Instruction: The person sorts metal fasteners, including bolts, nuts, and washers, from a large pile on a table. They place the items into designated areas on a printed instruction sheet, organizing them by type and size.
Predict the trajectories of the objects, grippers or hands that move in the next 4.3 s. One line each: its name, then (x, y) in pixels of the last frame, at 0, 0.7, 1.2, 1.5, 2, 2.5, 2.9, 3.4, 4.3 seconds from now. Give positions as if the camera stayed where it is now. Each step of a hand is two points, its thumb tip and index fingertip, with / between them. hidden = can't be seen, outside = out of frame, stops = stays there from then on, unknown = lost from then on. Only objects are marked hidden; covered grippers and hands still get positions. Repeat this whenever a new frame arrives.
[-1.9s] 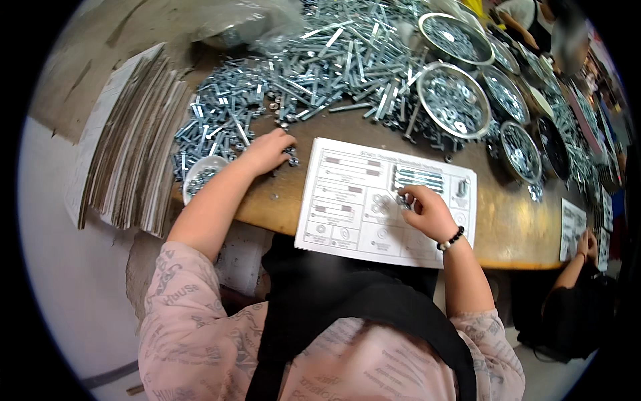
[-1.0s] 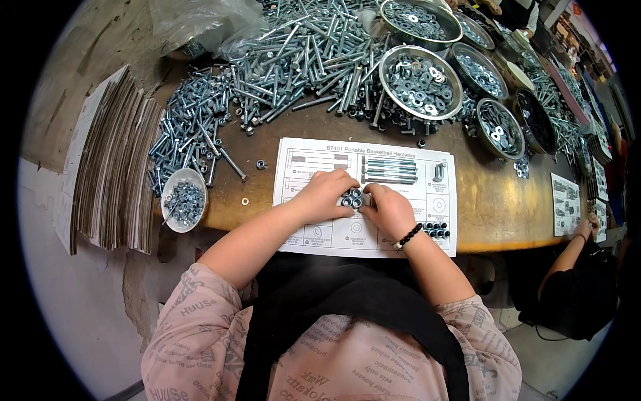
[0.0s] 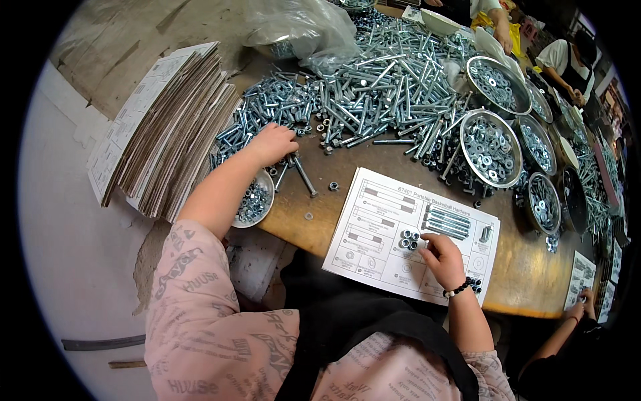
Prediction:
long silver bolt: (304, 175) (316, 172) (369, 154) (387, 163) (381, 159) stops
medium silver bolt: hidden hidden hidden hidden hidden (343, 149) (373, 200) (365, 236) (367, 235)
medium silver bolt: hidden hidden hidden hidden hidden hidden (403, 215) (371, 245) (365, 241)
left hand: (283, 151)/(291, 150) (308, 169)/(311, 165) (359, 159)/(360, 156) (381, 163)/(383, 152) (283, 144)/(275, 136) (330, 159)/(333, 151) (363, 211)/(367, 197) (346, 230)/(353, 223) (323, 216)/(324, 204)
right hand: (422, 252)/(423, 239) (409, 247)/(410, 236) (404, 245)/(405, 235) (402, 245)/(402, 234) (403, 251)/(403, 240) (387, 228)/(379, 220) (409, 211)/(399, 210) (380, 257)/(387, 247) (393, 249)/(398, 236)

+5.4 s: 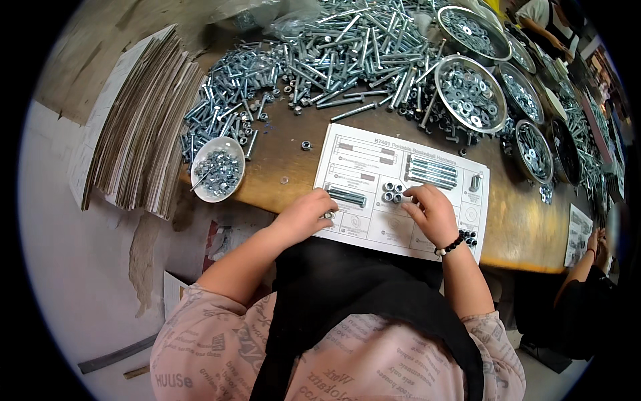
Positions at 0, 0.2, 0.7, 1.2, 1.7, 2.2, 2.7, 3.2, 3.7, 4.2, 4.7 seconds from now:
small stack of washers: hidden hidden hidden hidden hidden hidden (437, 116) (461, 136) (429, 165) (429, 230) (429, 231)
steel bowl of washers: (470, 94) (470, 94) (470, 94) (470, 94) (467, 95) (464, 106) stops
left hand: (329, 222)/(333, 209) (326, 222)/(331, 209) (304, 186)/(309, 176) (303, 177)/(308, 170) (306, 178)/(310, 171) (308, 179)/(312, 173) (308, 178)/(312, 171) (338, 173)/(338, 152) (427, 178)/(433, 155) (422, 235)/(431, 226) (421, 237)/(433, 222)
right hand: (403, 206)/(408, 197) (424, 204)/(428, 196) (482, 234)/(484, 229) (481, 130)/(480, 119) (457, 114)/(449, 107) (452, 117)/(446, 116) (442, 118)/(441, 116) (447, 137)/(453, 129) (435, 186)/(443, 164) (496, 211)/(499, 201) (517, 185)/(519, 180)

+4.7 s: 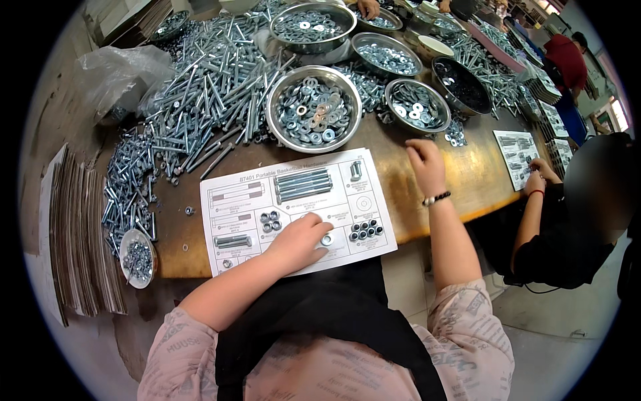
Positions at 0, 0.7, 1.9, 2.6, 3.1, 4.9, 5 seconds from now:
printed hardware sheet: (294, 215) (294, 215) (294, 215) (294, 215) (296, 217) (323, 214) (327, 214)
large flat washer: hidden hidden (432, 103) (389, 155) (365, 200) (399, 208) (399, 208)
left hand: (322, 249)/(329, 229) (244, 245)/(243, 231) (227, 240)/(225, 226) (210, 231)/(208, 220) (203, 227)/(201, 218) (228, 218)/(232, 211) (232, 218)/(236, 211)
right hand: (410, 149)/(410, 144) (417, 119)/(425, 113) (432, 99)/(433, 94) (387, 154)/(385, 146) (364, 207)/(362, 195) (421, 247)/(415, 236) (421, 237)/(411, 229)

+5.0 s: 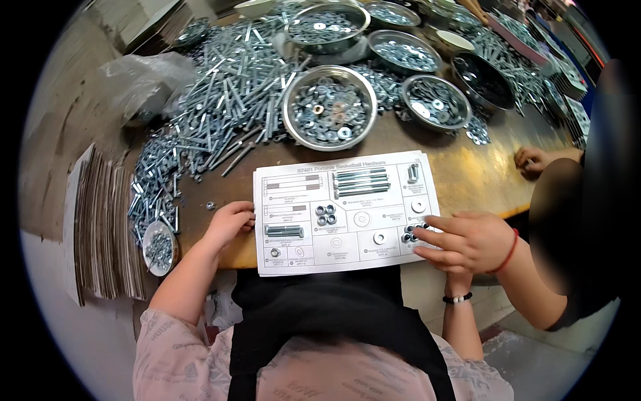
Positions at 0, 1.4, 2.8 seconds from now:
printed hardware sheet: (344, 213) (497, 189) (497, 189)
steel bowl of washers: (330, 108) (331, 109) (242, 199)
left hand: (250, 215)/(255, 208) (305, 140)/(306, 141) (228, 230)/(231, 224)
right hand: (438, 238)/(427, 229) (442, 266)/(437, 268) (340, 145)/(339, 135)

